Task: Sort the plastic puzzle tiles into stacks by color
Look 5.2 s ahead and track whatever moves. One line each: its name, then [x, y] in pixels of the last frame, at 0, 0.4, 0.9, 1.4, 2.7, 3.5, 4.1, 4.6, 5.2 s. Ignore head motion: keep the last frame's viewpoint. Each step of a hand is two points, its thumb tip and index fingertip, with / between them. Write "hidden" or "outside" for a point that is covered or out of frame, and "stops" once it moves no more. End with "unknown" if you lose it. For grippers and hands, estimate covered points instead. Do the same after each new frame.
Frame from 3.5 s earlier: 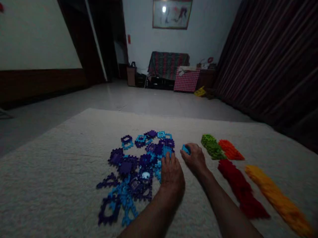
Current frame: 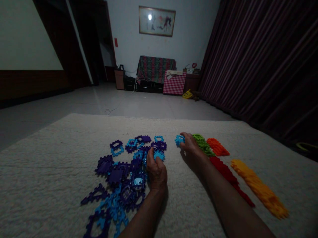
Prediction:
light blue square frame tile: [159, 139] [159, 139] [159, 139] [157, 139] [172, 153] [179, 139] [179, 139] [177, 141] [180, 141]
left hand: [156, 157]/[153, 148] [157, 158]/[153, 148] [157, 158]/[154, 148] [155, 157]/[152, 148] [157, 157]/[154, 148] [157, 157]/[155, 147] [158, 157]/[155, 147] [156, 158]/[154, 147] [138, 147]/[134, 138]
right hand: [183, 148]/[177, 140] [182, 145]/[178, 138] [182, 144]/[178, 138] [161, 138]/[158, 135] [173, 155]/[173, 151] [179, 142]/[179, 138] [179, 142]/[181, 138] [175, 143]/[174, 137] [164, 148]/[160, 145]

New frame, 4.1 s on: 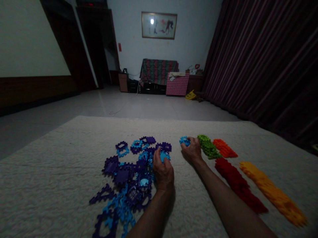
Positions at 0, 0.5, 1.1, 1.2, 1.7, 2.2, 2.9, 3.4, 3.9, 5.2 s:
light blue square frame tile: [138, 143] [138, 143] hidden hidden hidden hidden [158, 159] [156, 161] [158, 160] [160, 160]
purple square frame tile: [122, 145] [122, 145] [122, 145] [122, 145] [122, 145] [131, 140] stops
left hand: [163, 158]/[160, 148] [162, 159]/[159, 148] [143, 148]/[139, 139] [137, 149]/[134, 140] [141, 142]/[138, 138] [146, 144]/[147, 144] [154, 161]/[160, 155] [151, 164]/[152, 152] [154, 163]/[155, 156] [154, 162]/[155, 157]
right hand: [184, 143]/[186, 139] [180, 144]/[179, 138] [168, 150]/[165, 146] [168, 152]/[165, 147] [170, 154]/[166, 151] [168, 155]/[165, 150] [168, 164]/[165, 153] [167, 164]/[162, 159] [165, 164]/[161, 163] [169, 161]/[163, 160]

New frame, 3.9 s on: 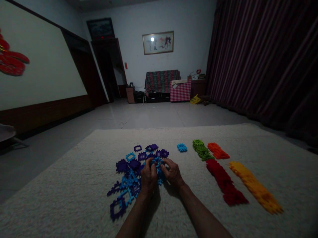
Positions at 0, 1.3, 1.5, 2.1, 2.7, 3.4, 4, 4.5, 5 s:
light blue square frame tile: [157, 163] [158, 162] [158, 162] [159, 162] [157, 161] [157, 162] [170, 155] [173, 157] [173, 158]
left hand: [153, 164]/[154, 159] [153, 163]/[155, 160] [153, 162]/[154, 159] [156, 162]/[154, 157] [154, 161]/[150, 156] [152, 162]/[149, 156] [150, 162]/[148, 156] [148, 162]/[151, 156] [151, 166]/[154, 162]
right hand: [161, 164]/[159, 164] [164, 162]/[161, 162] [163, 162]/[160, 162] [164, 162]/[159, 157] [157, 169]/[159, 155] [156, 169]/[158, 156] [169, 159]/[170, 149] [171, 160]/[177, 153] [173, 161]/[173, 156]

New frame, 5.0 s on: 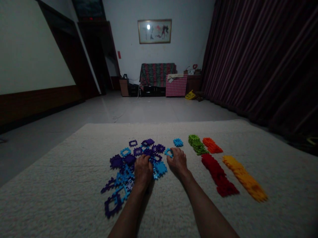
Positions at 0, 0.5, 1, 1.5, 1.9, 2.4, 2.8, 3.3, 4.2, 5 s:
light blue square frame tile: [169, 153] [178, 141] stops
left hand: [147, 162]/[150, 157] [147, 162]/[150, 157] [147, 162]/[150, 157] [147, 162]/[151, 158] [148, 162]/[151, 158] [148, 162]/[151, 158] [148, 162]/[151, 158] [148, 162]/[152, 158] [149, 174]/[148, 165] [145, 181]/[146, 172]
right hand: [169, 156]/[169, 151] [176, 140]/[181, 138] [174, 141]/[181, 138] [175, 143]/[180, 138] [174, 143]/[180, 139] [175, 143]/[180, 139] [174, 144]/[180, 138] [161, 149]/[159, 142] unknown

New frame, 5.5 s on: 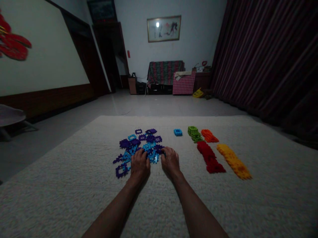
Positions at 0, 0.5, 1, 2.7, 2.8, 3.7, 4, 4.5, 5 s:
solid light blue square tile: [162, 153] [162, 153] [162, 153] [162, 153] [162, 153] [162, 153] [168, 157] [162, 153] [162, 153]
left hand: [146, 158]/[147, 152] [146, 158]/[146, 152] [146, 159]/[146, 152] [149, 135]/[146, 136] [149, 135]/[146, 136] [158, 149]/[163, 144] [167, 160]/[168, 154] [161, 156]/[164, 153] [161, 157]/[165, 154]
right hand: [163, 155]/[160, 150] [164, 155]/[160, 150] [164, 155]/[160, 150] [164, 154]/[161, 150] [164, 154]/[161, 149] [179, 145]/[178, 141] [178, 147]/[177, 142] [175, 151]/[172, 146] [181, 145]/[176, 140]

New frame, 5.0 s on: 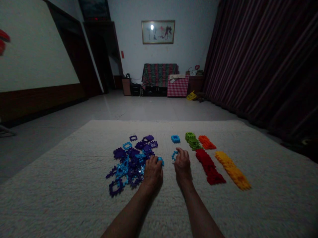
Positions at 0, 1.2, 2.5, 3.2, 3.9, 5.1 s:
light blue square frame tile: [175, 155] [175, 157] [177, 157] [175, 136] stops
right hand: [180, 154]/[175, 148] [174, 159]/[178, 150] [178, 160]/[181, 153] [176, 138]/[179, 135] [173, 139]/[180, 135] [172, 141]/[180, 133]

